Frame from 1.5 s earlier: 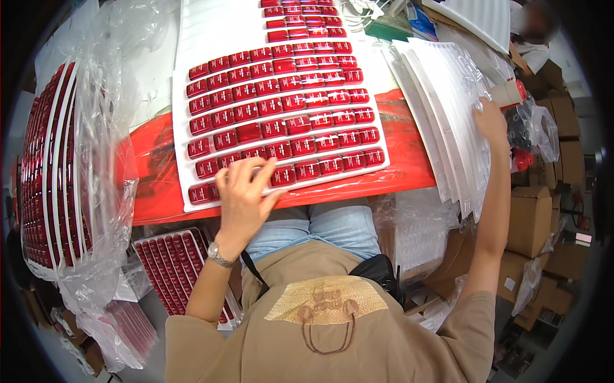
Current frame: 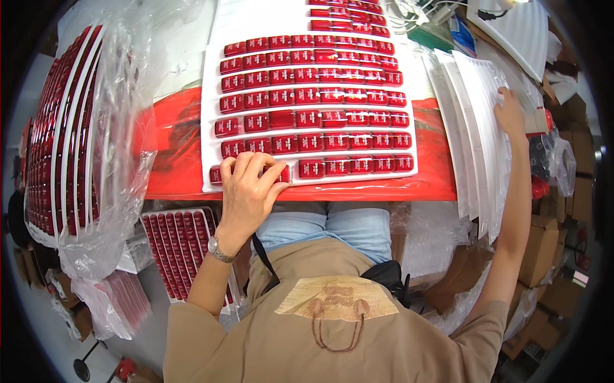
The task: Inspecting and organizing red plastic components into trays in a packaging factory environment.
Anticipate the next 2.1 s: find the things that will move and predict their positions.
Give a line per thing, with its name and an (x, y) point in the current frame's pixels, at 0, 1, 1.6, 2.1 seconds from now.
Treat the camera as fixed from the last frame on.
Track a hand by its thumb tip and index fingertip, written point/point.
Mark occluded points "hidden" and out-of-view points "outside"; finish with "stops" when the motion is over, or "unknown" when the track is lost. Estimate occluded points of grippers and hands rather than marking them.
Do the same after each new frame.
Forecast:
glossy red plastic cap: (279, 173) (268, 174) (263, 170) (263, 170)
glossy red plastic cap: (220, 175) (220, 175) (226, 172) (313, 201)
left hand: (286, 187)/(283, 166) (278, 183)/(263, 162) (235, 183)/(229, 163) (328, 220)/(317, 190)
right hand: (500, 103)/(500, 89) (360, 192)/(353, 151) (517, 124)/(522, 119) (304, 213)/(322, 171)

